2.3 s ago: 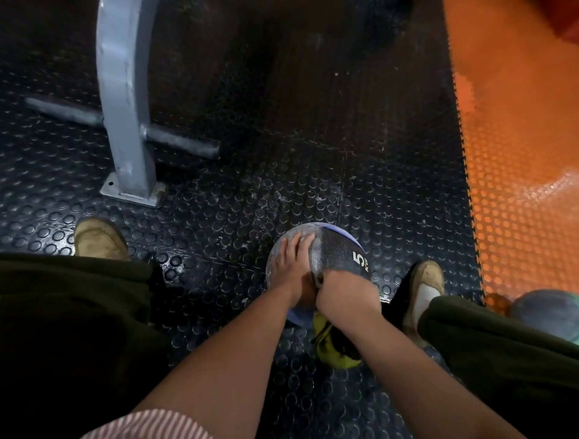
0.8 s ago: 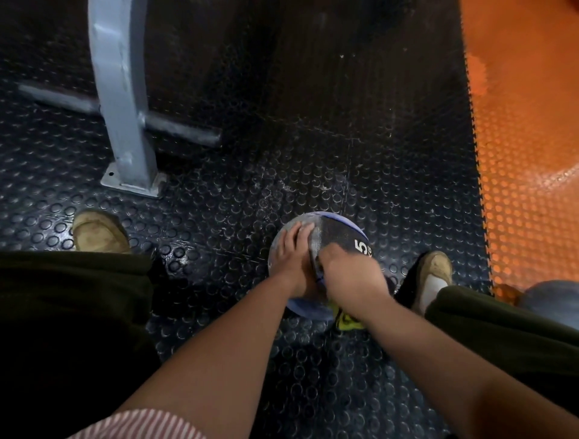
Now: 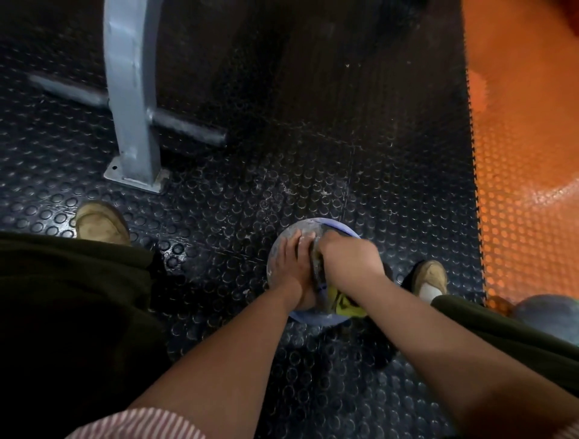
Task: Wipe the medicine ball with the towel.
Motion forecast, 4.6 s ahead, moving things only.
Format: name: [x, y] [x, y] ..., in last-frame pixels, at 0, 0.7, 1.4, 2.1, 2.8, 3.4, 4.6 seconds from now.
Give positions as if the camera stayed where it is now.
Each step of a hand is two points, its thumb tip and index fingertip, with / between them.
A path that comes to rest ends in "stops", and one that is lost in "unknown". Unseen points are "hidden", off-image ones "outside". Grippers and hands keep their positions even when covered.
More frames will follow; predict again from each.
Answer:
yellow and black towel: [342, 299] [340, 286] [337, 275] [335, 265] [334, 273] [341, 288] [335, 273]
left hand: [325, 294]/[307, 229] [328, 290]/[308, 225] [331, 296]/[304, 222] [334, 301]/[309, 228] [332, 301]/[306, 229] [341, 292]/[309, 229] [332, 295]/[307, 226]
right hand: [334, 250]/[325, 242] [335, 249]/[329, 239] [337, 242]/[331, 234] [339, 233]/[336, 233] [337, 236]/[335, 231] [336, 251]/[330, 250] [338, 241]/[329, 235]

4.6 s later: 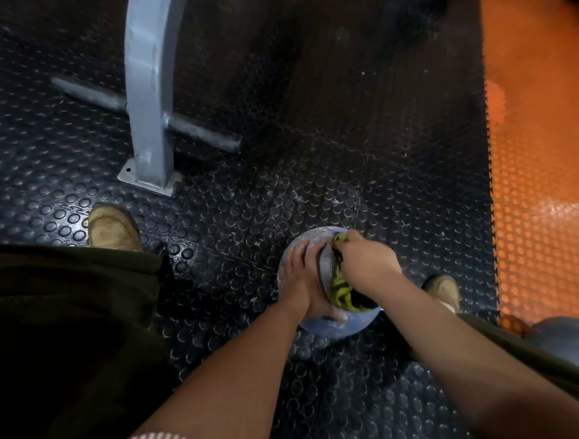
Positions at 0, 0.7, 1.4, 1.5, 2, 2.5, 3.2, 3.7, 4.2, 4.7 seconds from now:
yellow and black towel: [347, 288] [339, 290] [369, 296] [344, 302] [339, 303] [349, 289] [334, 286] [351, 273] [347, 284] [336, 291]
left hand: [343, 310]/[319, 238] [335, 296]/[318, 235] [341, 308]/[317, 235] [336, 301]/[316, 235] [328, 291]/[320, 239] [341, 309]/[320, 241] [339, 305]/[317, 238] [341, 316]/[314, 241] [341, 318]/[316, 244] [327, 313]/[306, 242]
right hand: [352, 255]/[342, 248] [341, 264]/[332, 256] [367, 265]/[358, 249] [342, 271]/[335, 252] [339, 266]/[335, 257] [354, 260]/[349, 243] [339, 267]/[341, 250] [363, 242]/[358, 244] [359, 256]/[353, 245] [343, 266]/[341, 246]

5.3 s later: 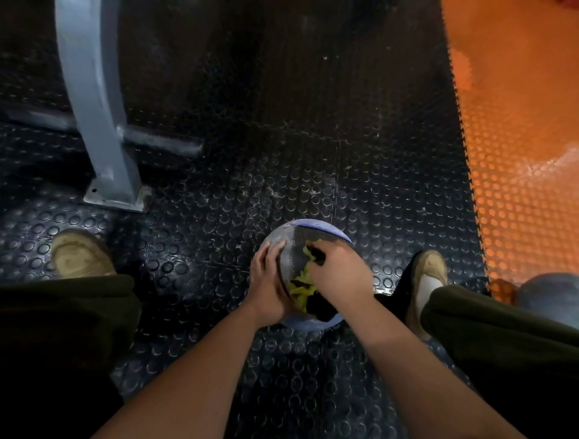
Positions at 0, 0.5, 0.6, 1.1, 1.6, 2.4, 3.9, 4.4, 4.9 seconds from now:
blue and gray medicine ball: [308, 274] [309, 276] [309, 276] [309, 276] [320, 278] [327, 277] [262, 284] [261, 284] [255, 283]
yellow and black towel: [311, 290] [346, 288] [332, 286] [326, 287] [364, 293] [385, 291] [318, 311] [298, 285] [291, 283]
left hand: [311, 305]/[281, 241] [319, 317]/[287, 241] [320, 317]/[285, 244] [318, 317]/[287, 244] [296, 259]/[290, 249] [280, 255]/[299, 275] [267, 247]/[262, 239] [260, 248]/[266, 237] [260, 252]/[262, 236]
right hand: [317, 256]/[310, 240] [355, 255]/[348, 249] [340, 253]/[331, 241] [330, 254]/[321, 239] [350, 251]/[363, 249] [351, 255]/[365, 269] [282, 276]/[290, 276] [287, 258]/[291, 242] [283, 253]/[281, 236]

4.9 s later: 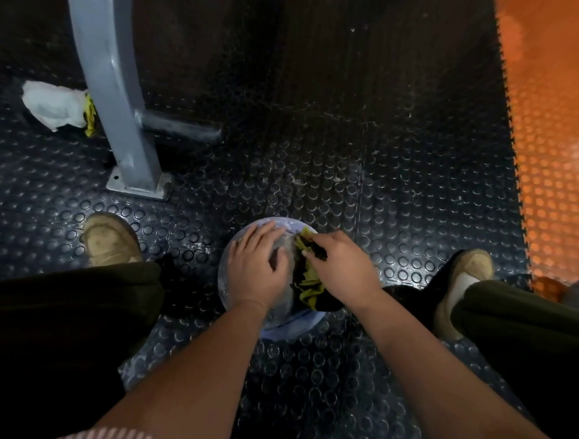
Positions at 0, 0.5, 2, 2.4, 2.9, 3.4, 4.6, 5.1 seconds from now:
yellow and black towel: [315, 279] [310, 279] [304, 278] [307, 274] [314, 287] [320, 293] [313, 264] [322, 314]
left hand: [281, 246]/[284, 227] [275, 243]/[282, 229] [262, 248]/[270, 232] [264, 247]/[271, 232] [264, 247]/[274, 235] [266, 242]/[276, 229] [267, 235]/[275, 224] [266, 242]/[273, 232]
right hand: [306, 247]/[304, 229] [296, 237]/[296, 234] [295, 236]/[295, 237] [297, 226]/[302, 222] [300, 238]/[301, 240] [307, 246]/[306, 251] [306, 222]/[299, 218] [305, 260]/[298, 259]

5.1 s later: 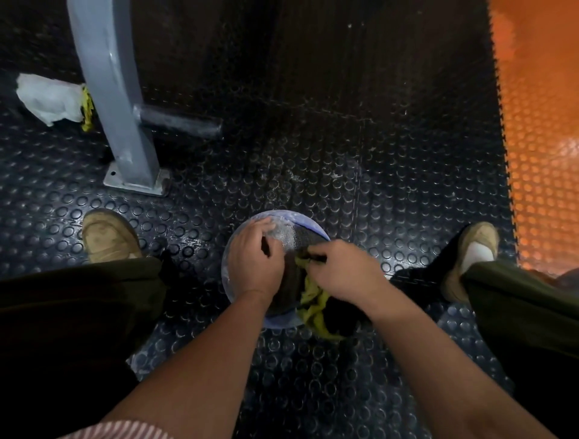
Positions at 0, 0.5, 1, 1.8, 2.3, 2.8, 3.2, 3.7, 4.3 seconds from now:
blue and gray medicine ball: [280, 269] [281, 258] [283, 257] [281, 259] [281, 259] [281, 258] [282, 260] stops
yellow and black towel: [324, 306] [311, 292] [299, 297] [297, 277] [294, 276] [298, 273] [307, 262] [313, 302] [295, 296]
left hand: [268, 237]/[275, 227] [269, 214]/[276, 206] [270, 213]/[277, 209] [267, 214]/[275, 211] [266, 217]/[273, 214] [265, 213]/[271, 212] [266, 218]/[272, 214] [273, 208]/[275, 205] [280, 287]/[282, 205]
right hand: [307, 254]/[300, 253] [308, 251]/[308, 240] [301, 264]/[305, 256] [309, 242]/[307, 232] [301, 244]/[300, 233] [305, 233]/[306, 222] [310, 217]/[312, 209] [312, 261]/[313, 254] [297, 294]/[296, 276]

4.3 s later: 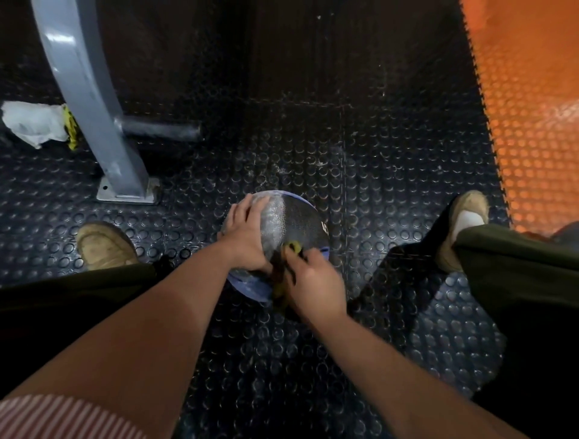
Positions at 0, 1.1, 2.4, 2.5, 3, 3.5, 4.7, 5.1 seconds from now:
blue and gray medicine ball: [275, 246] [274, 255] [270, 261] [271, 261] [270, 262] [269, 261] [275, 261] [274, 262]
yellow and black towel: [287, 279] [317, 258] [298, 255] [302, 273] [291, 257] [288, 245] [319, 264] [299, 253]
left hand: [273, 273]/[266, 195] [285, 295]/[261, 213] [285, 307]/[258, 224] [286, 302]/[260, 223] [285, 308]/[258, 224] [280, 307]/[257, 224] [285, 311]/[279, 227] [289, 309]/[270, 229]
right hand: [288, 277]/[286, 260] [321, 220]/[308, 211] [283, 219]/[282, 218] [287, 234]/[285, 232] [277, 214]/[283, 218] [271, 205]/[274, 207] [307, 223]/[309, 233] [288, 213]/[290, 221]

